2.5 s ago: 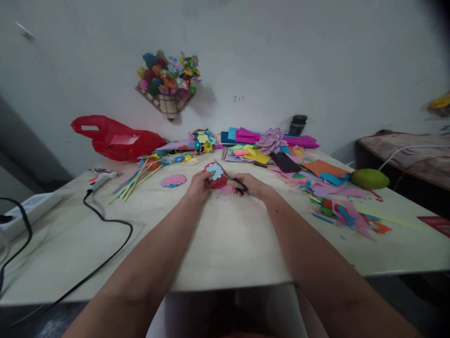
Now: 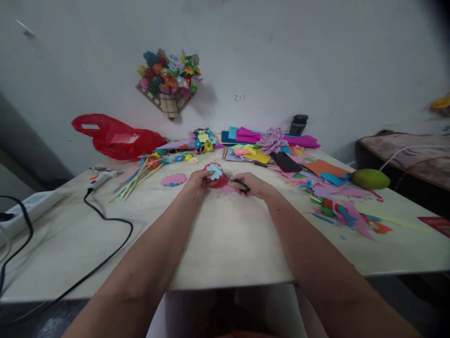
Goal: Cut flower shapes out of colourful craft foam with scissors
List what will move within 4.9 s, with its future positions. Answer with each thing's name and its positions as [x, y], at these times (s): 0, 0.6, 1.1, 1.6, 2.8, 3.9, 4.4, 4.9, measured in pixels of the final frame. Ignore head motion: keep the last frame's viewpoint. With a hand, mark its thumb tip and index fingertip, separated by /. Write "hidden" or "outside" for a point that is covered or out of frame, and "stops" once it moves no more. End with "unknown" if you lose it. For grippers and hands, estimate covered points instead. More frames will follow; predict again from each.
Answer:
right hand: [225, 187]/[233, 188] [224, 186]/[233, 188] [225, 187]/[232, 188] [226, 185]/[232, 187] [226, 181]/[232, 185] [222, 177]/[227, 181] [220, 178]/[225, 181] [219, 180]/[226, 182]

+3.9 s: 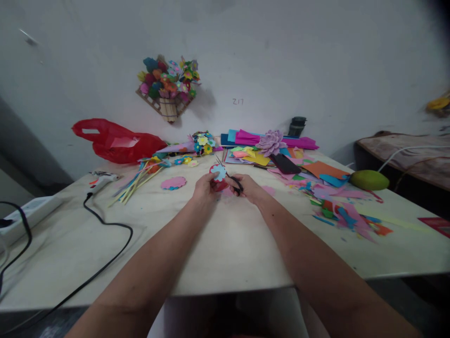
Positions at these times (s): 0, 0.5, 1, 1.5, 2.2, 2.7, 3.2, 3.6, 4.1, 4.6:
black-handled scissors: [229, 177] [229, 177] [229, 178] [230, 178] [238, 171] [237, 170] [236, 171] [235, 173] [232, 177] [230, 180]
blue and red foam flower stack: [219, 177] [218, 177] [217, 176] [217, 177] [221, 179] [226, 185] [223, 181] [219, 179] [215, 176] [214, 176]
left hand: [218, 174]/[217, 172] [218, 174]/[217, 172] [216, 174]/[214, 171] [215, 175]/[213, 172] [221, 178]/[219, 175] [226, 185]/[227, 181] [225, 181]/[224, 178] [222, 178]/[219, 175] [216, 174]/[214, 172] [215, 173]/[213, 170]
right hand: [222, 180]/[227, 183] [220, 181]/[225, 183] [219, 183]/[226, 185] [218, 183]/[227, 185] [228, 177]/[232, 172] [231, 178]/[233, 171] [229, 180]/[231, 173] [225, 178]/[230, 176] [224, 179]/[229, 187] [222, 183]/[228, 190]

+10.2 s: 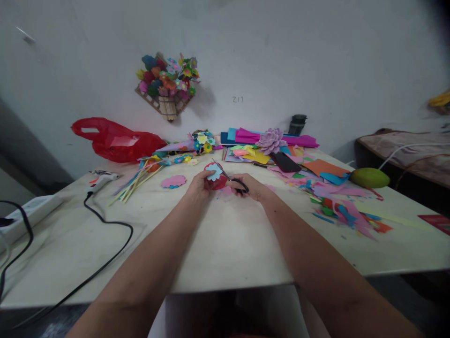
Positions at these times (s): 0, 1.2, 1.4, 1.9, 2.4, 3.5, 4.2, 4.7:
right hand: [223, 184]/[230, 188] [224, 185]/[232, 188] [223, 183]/[231, 186] [221, 178]/[225, 183] [219, 175]/[223, 183] [215, 179]/[220, 182] [212, 181]/[218, 182] [217, 181]/[223, 181]

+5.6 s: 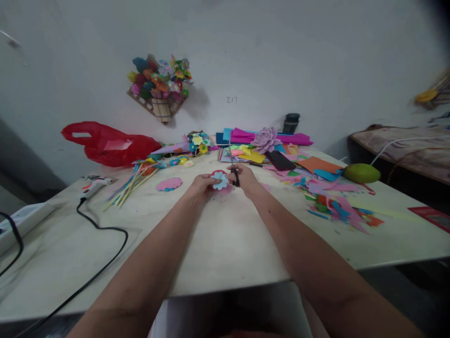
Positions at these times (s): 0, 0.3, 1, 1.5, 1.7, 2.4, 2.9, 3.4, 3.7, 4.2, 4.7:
black-handled scissors: [233, 169] [233, 169] [224, 178] stops
blue and red foam flower stack: [220, 180] [217, 176] [209, 174] stops
left hand: [221, 181]/[221, 178] [219, 178]/[217, 175] [210, 171]/[205, 170] stops
right hand: [223, 175]/[228, 169] [221, 174]/[227, 171] [218, 180]/[222, 189] [218, 182]/[223, 190] [217, 182]/[223, 189] [217, 183]/[223, 188] [217, 182]/[224, 188] [215, 185]/[226, 188] stops

